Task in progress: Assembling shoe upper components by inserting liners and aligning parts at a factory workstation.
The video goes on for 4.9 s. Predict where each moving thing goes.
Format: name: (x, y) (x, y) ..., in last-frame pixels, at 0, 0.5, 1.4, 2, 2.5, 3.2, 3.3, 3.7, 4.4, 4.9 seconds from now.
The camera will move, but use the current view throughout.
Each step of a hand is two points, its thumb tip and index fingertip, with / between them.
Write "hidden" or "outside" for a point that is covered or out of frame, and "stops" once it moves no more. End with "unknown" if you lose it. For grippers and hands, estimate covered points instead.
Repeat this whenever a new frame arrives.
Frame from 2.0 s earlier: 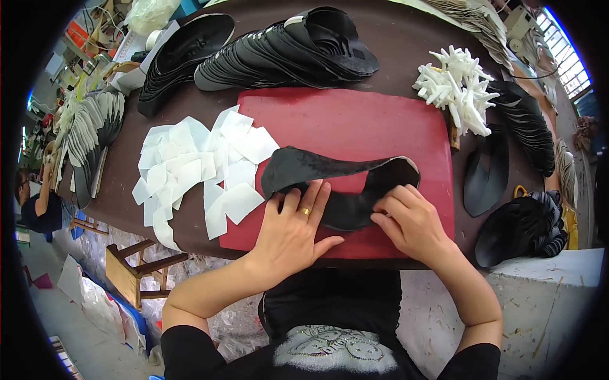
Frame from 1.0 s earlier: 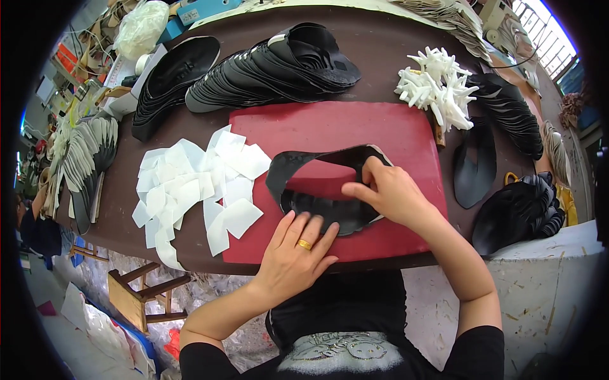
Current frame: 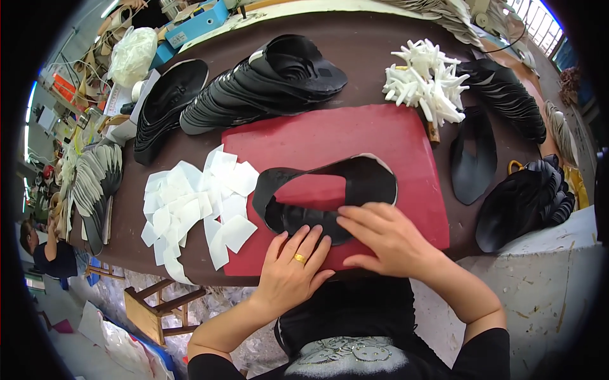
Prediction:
black shoe upper: (325, 198) (319, 208) (329, 208) (331, 177) (295, 145) (273, 160) (272, 163) (254, 167) (276, 168) (323, 186)
left hand: (328, 270)/(324, 235) (305, 252)/(295, 219) (297, 238)/(303, 226) (265, 162)/(274, 186) (226, 168)/(248, 182) (212, 209)/(249, 227) (214, 210)/(251, 229) (215, 215)/(255, 231) (212, 194)/(229, 199) (251, 200)/(247, 181)
right hand: (350, 253)/(346, 216) (328, 259)/(326, 219) (373, 241)/(378, 203) (383, 127)/(375, 125) (308, 218)/(303, 181) (285, 260)/(287, 249) (282, 259)/(283, 248) (279, 257)/(277, 241) (378, 123)/(372, 96) (384, 187)/(379, 170)

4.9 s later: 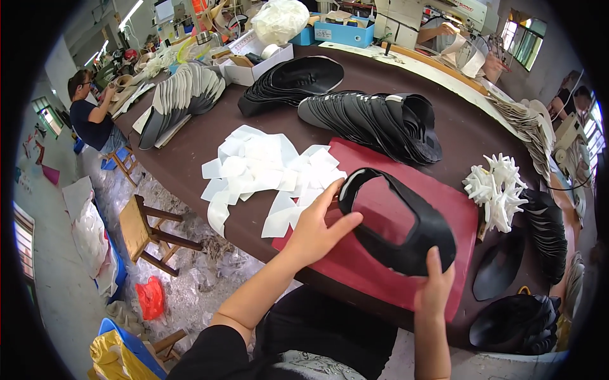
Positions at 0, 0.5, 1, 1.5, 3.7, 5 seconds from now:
black shoe upper: (400, 223) (383, 184) outside stops
left hand: (342, 200)/(341, 185) (315, 236)/(307, 208) (328, 242)/(333, 233) (318, 243)/(327, 237) unknown
right hand: (436, 250)/(437, 236) (432, 169)/(418, 154) (298, 182)/(292, 173) (387, 235)/(382, 226) unknown

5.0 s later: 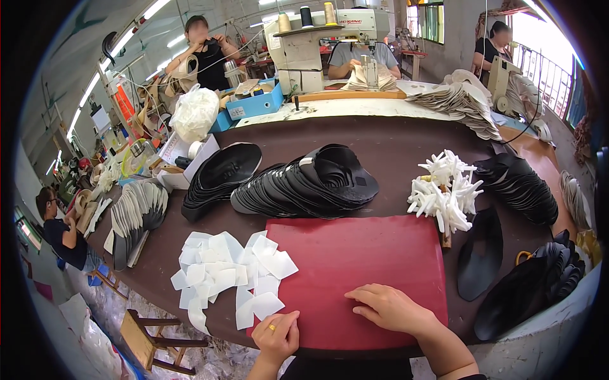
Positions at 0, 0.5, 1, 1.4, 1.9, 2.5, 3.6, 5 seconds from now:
black shoe upper with white toe lining: (343, 174) (343, 174) (343, 174) (343, 174) (338, 175) (354, 148) (311, 283) (311, 283)
white heel liner sheet: hidden hidden hidden hidden hidden hidden (269, 268) (374, 261)

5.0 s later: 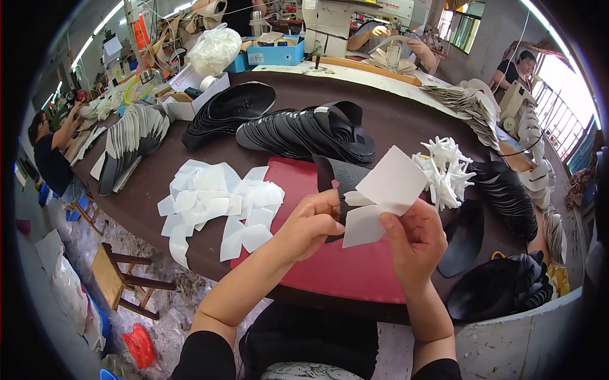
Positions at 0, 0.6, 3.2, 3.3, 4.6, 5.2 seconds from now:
black shoe upper with white toe lining: (341, 180) (341, 180) (327, 231) (323, 232) (286, 227) (349, 231)
white heel liner sheet: (381, 197) (376, 195) (309, 251) (304, 250) hidden (337, 251)
left hand: (342, 226)/(363, 205) (357, 213)/(357, 218) (308, 225)/(315, 221) (307, 225)/(316, 221) (293, 184)/(294, 177) (312, 253)/(326, 248)
right hand: (384, 217)/(399, 197) (376, 219)/(389, 206) (339, 226)/(335, 222) (335, 227)/(332, 222) (386, 225)/(379, 220) (427, 198)/(427, 192)

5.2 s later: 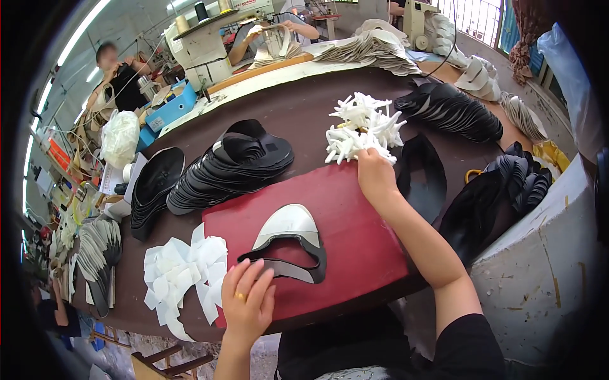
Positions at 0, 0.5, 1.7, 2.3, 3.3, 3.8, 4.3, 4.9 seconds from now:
black shoe upper with white toe lining: (288, 247) (284, 241) (295, 246) (296, 244) (284, 251) (287, 249) (280, 249) (279, 221)
white heel liner sheet: (287, 272) (288, 246) (294, 268) (298, 268) (285, 260) (286, 261) (282, 258) (276, 218)
white foam strip: hidden (350, 232) (294, 246) (291, 243) (282, 237) (284, 234) (279, 240) (276, 197)
left hand: (267, 285)/(274, 275) (262, 255)/(264, 235) (270, 262)/(284, 239) (283, 260)/(291, 240) (269, 268)/(261, 247) (281, 265)/(272, 248) (265, 256)/(264, 245) (236, 260)/(234, 250)
right hand: (361, 163)/(359, 156) (361, 226)/(355, 221) (300, 251)/(297, 234) (300, 246)/(300, 232) (299, 245)/(297, 240) (285, 249)/(283, 244) (294, 242)/(289, 230) (287, 205)/(290, 201)

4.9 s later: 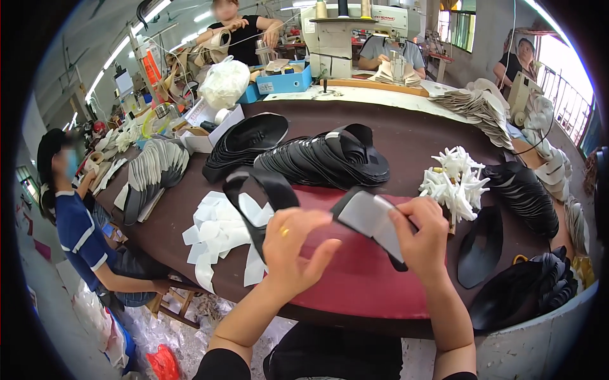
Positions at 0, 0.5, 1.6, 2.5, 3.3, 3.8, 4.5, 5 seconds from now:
black shoe upper with white toe lining: (373, 225) (347, 224) (380, 199) (380, 200) (378, 199) (380, 200) (378, 201) (359, 215)
white heel liner sheet: (373, 221) (337, 200) hidden hidden hidden hidden hidden (350, 190)
white foam strip: (384, 204) (355, 200) hidden hidden hidden hidden hidden (358, 193)
left hand: (331, 240)/(333, 231) (344, 197)/(363, 191) (332, 176)/(347, 177) (335, 179)/(350, 178) (333, 179)/(350, 176) (335, 178)/(352, 175) (333, 178)/(352, 176) (345, 189)/(359, 188)
right hand: (391, 215)/(395, 213) (400, 197)/(395, 187) (406, 209)/(401, 201) (408, 209)/(402, 201) (405, 208)/(398, 201) (407, 207)/(400, 200) (407, 207)/(400, 199) (395, 214)/(388, 207)

